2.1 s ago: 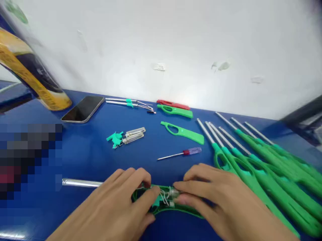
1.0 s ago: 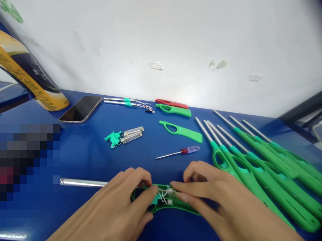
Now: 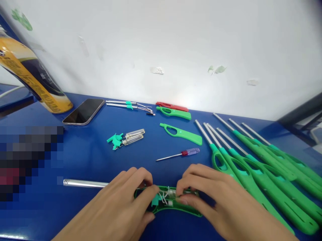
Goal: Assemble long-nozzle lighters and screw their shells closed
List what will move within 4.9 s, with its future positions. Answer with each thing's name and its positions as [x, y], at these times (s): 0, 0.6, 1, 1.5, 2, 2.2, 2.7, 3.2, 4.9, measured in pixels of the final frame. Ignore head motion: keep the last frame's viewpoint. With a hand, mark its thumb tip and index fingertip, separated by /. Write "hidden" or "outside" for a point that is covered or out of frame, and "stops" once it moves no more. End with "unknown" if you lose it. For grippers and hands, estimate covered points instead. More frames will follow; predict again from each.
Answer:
green long-nozzle lighter body: [163, 199] [163, 199] [164, 196] [166, 196] [166, 195] [166, 194] [168, 193] [166, 194] hidden
green lighter shell half: [182, 133] [182, 133] [182, 133] [182, 133] [182, 133] [179, 132] [179, 133] hidden [173, 168]
left hand: [139, 201]/[158, 196] [139, 199]/[158, 194] [145, 198]/[159, 192] [147, 196]/[159, 194] [148, 200]/[166, 196] [149, 198]/[168, 194] [149, 197]/[171, 190] [147, 191]/[156, 192] unknown
right hand: [182, 194]/[177, 204] [188, 176]/[180, 182] [190, 167]/[182, 147] [194, 164]/[184, 148] [185, 139]/[181, 129] [183, 143]/[181, 133] [183, 143]/[180, 134] [198, 172]/[186, 142] [191, 181]/[178, 155]

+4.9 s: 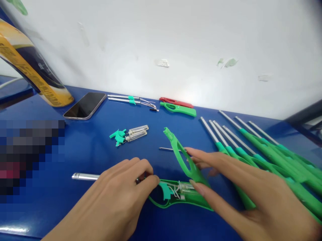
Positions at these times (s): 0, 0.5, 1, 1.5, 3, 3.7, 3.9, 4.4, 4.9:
green lighter shell half: [194, 171] hidden [202, 170] [206, 175] [191, 193] [188, 194] [176, 170] [175, 159] [179, 163]
right hand: [200, 181]/[187, 154] [204, 179]/[201, 135] [199, 182]/[200, 138] [200, 186]/[196, 148] [196, 195]/[180, 180] [192, 202]/[178, 179] [196, 191]/[192, 154] [171, 200]/[165, 182] [172, 198]/[158, 184]

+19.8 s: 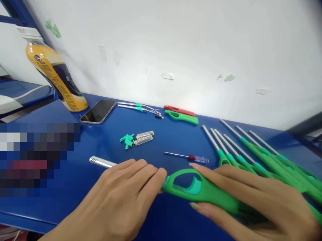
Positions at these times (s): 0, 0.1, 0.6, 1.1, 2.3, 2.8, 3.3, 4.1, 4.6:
green long-nozzle lighter body: [199, 191] [200, 192] [173, 179] [169, 189] [170, 196] [171, 191] stops
green lighter shell half: hidden hidden [178, 178] [177, 188] [177, 195] hidden hidden hidden hidden
small screwdriver with purple and red handle: [188, 157] [188, 157] [188, 157] [188, 157] [188, 157] [188, 157] [192, 164] [215, 162] [213, 169]
left hand: [137, 181]/[167, 180] [136, 183]/[166, 182] [132, 183]/[162, 170] [141, 182]/[156, 195] [128, 149]/[128, 149] [129, 150]/[128, 155] [147, 158]/[142, 165] [161, 157]/[156, 165] [165, 159]/[161, 159]
right hand: [205, 191]/[194, 172] [205, 193]/[194, 172] [198, 181]/[170, 170] [187, 192]/[165, 188] [184, 201]/[174, 193] [195, 174]/[181, 175] [204, 168]/[190, 161] [243, 159]/[237, 144] [239, 164]/[233, 148]

